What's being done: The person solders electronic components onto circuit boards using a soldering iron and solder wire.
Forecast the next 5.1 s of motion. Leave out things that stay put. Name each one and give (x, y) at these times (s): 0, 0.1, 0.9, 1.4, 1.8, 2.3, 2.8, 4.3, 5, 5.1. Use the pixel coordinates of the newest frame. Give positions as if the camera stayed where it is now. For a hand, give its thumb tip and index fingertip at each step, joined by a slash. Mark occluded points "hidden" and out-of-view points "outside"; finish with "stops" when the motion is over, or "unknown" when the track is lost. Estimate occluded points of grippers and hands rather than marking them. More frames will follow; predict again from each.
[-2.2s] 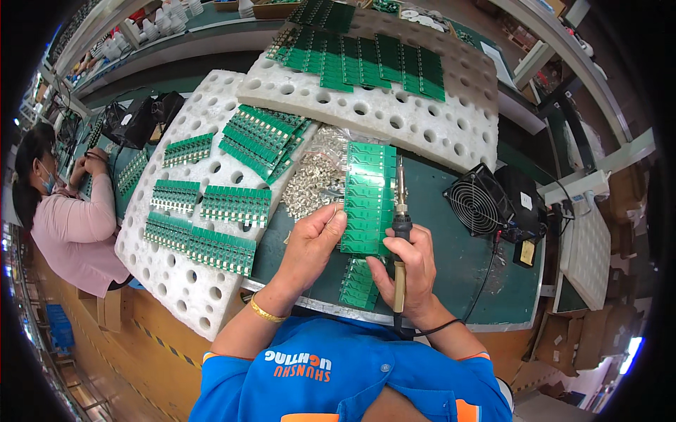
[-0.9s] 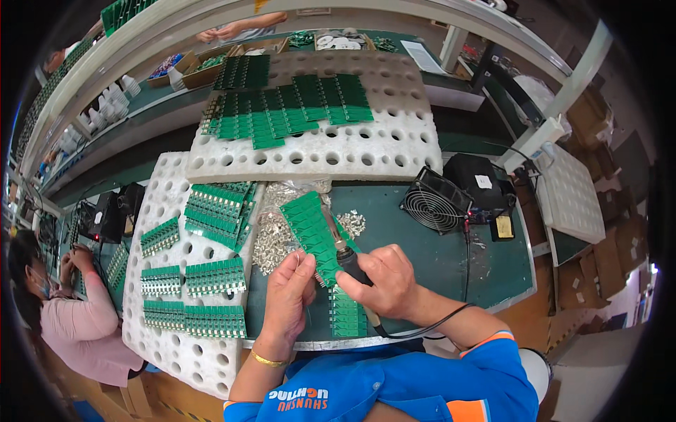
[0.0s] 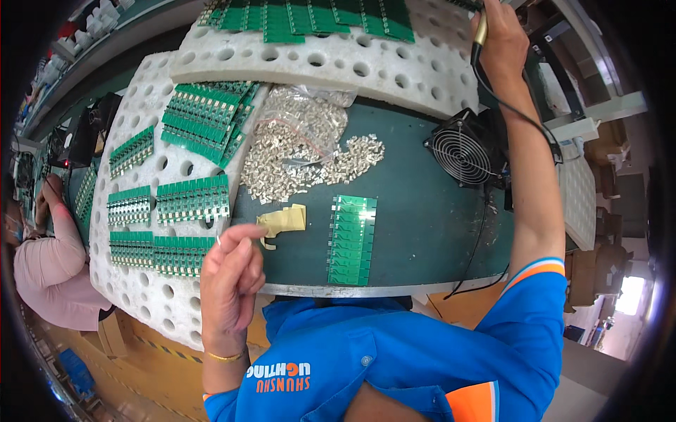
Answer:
soldering iron with gold handle: (483, 19) (471, 17) (521, 131) (533, 240) (521, 256) (417, 270) (376, 271) (377, 264) (380, 259) (379, 259)
thin solder wire: (219, 239) (216, 254) (308, 312) hidden hidden hidden (304, 290) (295, 279) (315, 288) (316, 287)
left hand: (244, 239)/(261, 227) (240, 254)/(255, 243) (323, 315)/(327, 317) (328, 292)/(330, 285) (346, 283)/(349, 264) (337, 297)/(339, 293) (303, 291)/(305, 283) (308, 274)/(308, 272) (314, 275)/(321, 258) (314, 276)/(323, 259)

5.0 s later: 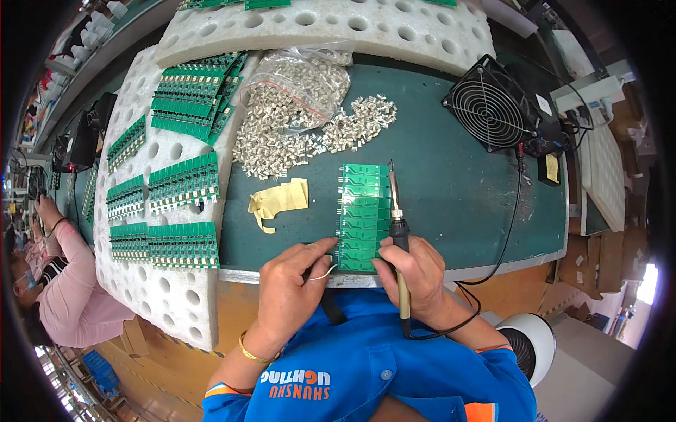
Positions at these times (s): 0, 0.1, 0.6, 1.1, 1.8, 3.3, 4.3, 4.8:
soldering iron with gold handle: (400, 238) (400, 237) (399, 236) (416, 233) (436, 220) (422, 209) stops
thin solder wire: (324, 274) (326, 274) (325, 270) (308, 249) (303, 200) (330, 178) (336, 182) (337, 181)
left hand: (324, 259)/(330, 239) (323, 261)/(333, 240) (320, 260)/(334, 240) (317, 244)/(319, 233) (312, 198)/(311, 191) (324, 184)/(321, 181) (326, 186)/(327, 181) (326, 187)/(327, 182)
right hand: (378, 260)/(386, 250) (377, 259)/(385, 249) (378, 258)/(385, 245) (388, 258)/(401, 244) (410, 245)/(424, 228) (415, 213)/(418, 199) (406, 210)/(406, 196) (406, 210)/(406, 197)

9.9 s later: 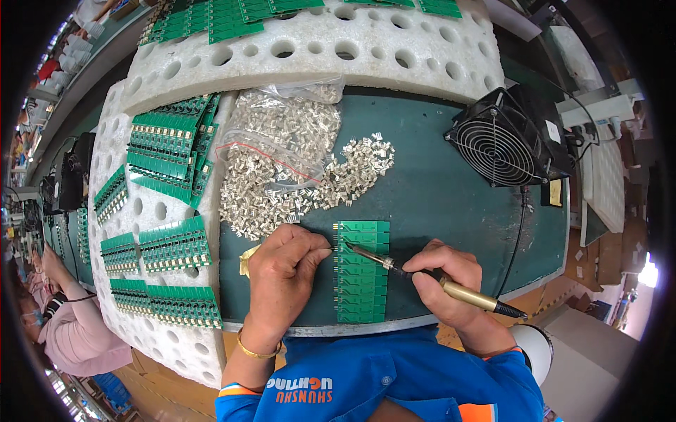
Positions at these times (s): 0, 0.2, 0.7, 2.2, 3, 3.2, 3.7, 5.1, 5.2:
soldering iron with gold handle: (421, 277) (418, 278) (416, 278) (416, 278) (424, 290) (421, 291) (417, 288) (401, 286) (402, 292)
thin solder wire: (334, 248) (336, 251) (335, 252) (338, 250) (331, 263) (331, 262) hidden (309, 273) (309, 275)
left hand: (323, 251)/(322, 244) (325, 253)/(324, 246) (325, 254)/(327, 246) (328, 252)/(331, 244) (317, 265)/(320, 260) (320, 264)/(320, 261) unknown
right hand: (409, 278)/(408, 266) (408, 279)/(407, 267) (407, 280)/(406, 269) (406, 280)/(404, 268) (413, 290)/(412, 279) (409, 290)/(407, 280) (406, 288)/(404, 277) (383, 303)/(387, 290) (386, 310)/(391, 297)

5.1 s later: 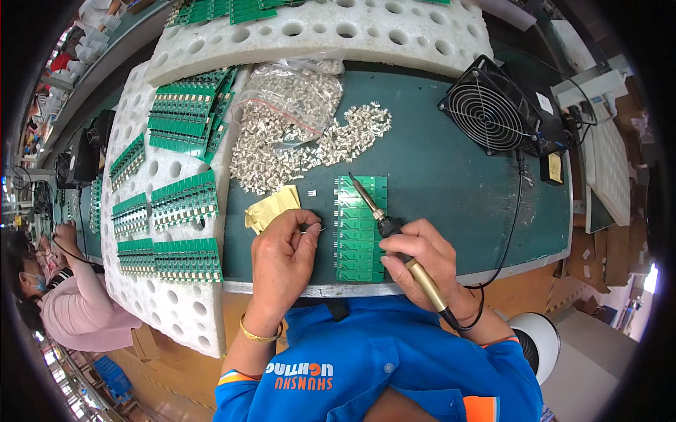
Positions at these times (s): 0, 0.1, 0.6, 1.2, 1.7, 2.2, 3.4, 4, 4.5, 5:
soldering iron with gold handle: (399, 242) (400, 248) (419, 266) (415, 263) (415, 261) (414, 261) (410, 268) (416, 273) stops
thin solder wire: (311, 232) (311, 234) (328, 239) (330, 237) (331, 235) (332, 235) hidden (330, 239) (334, 243) hidden
left hand: (314, 230)/(310, 225) (315, 235)/(309, 229) (317, 240)/(314, 238) unknown
right hand: (381, 261)/(385, 244) (385, 269)/(389, 250) (410, 267)/(407, 257) (405, 261)/(402, 253) (404, 260)/(402, 253) (404, 260)/(401, 252) (398, 269)/(398, 260) (406, 271)/(405, 263) (401, 271)/(400, 265) (401, 270)/(400, 264)

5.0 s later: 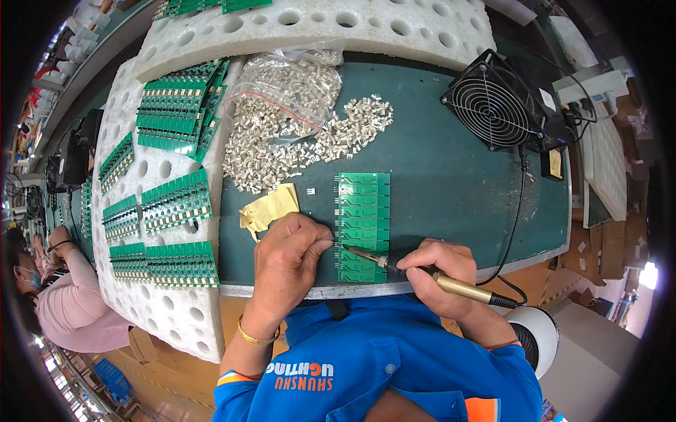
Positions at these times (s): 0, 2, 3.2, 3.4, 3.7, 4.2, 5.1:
soldering iron with gold handle: (416, 273) (415, 279) (415, 283) (415, 284) (421, 288) (415, 290) (414, 289)
right hand: (405, 270)/(404, 264) (405, 274)/(403, 269) (405, 281)/(403, 275) (407, 283)/(406, 275) (412, 285)/(411, 279) (405, 288)/(405, 282) (404, 288)/(402, 283)

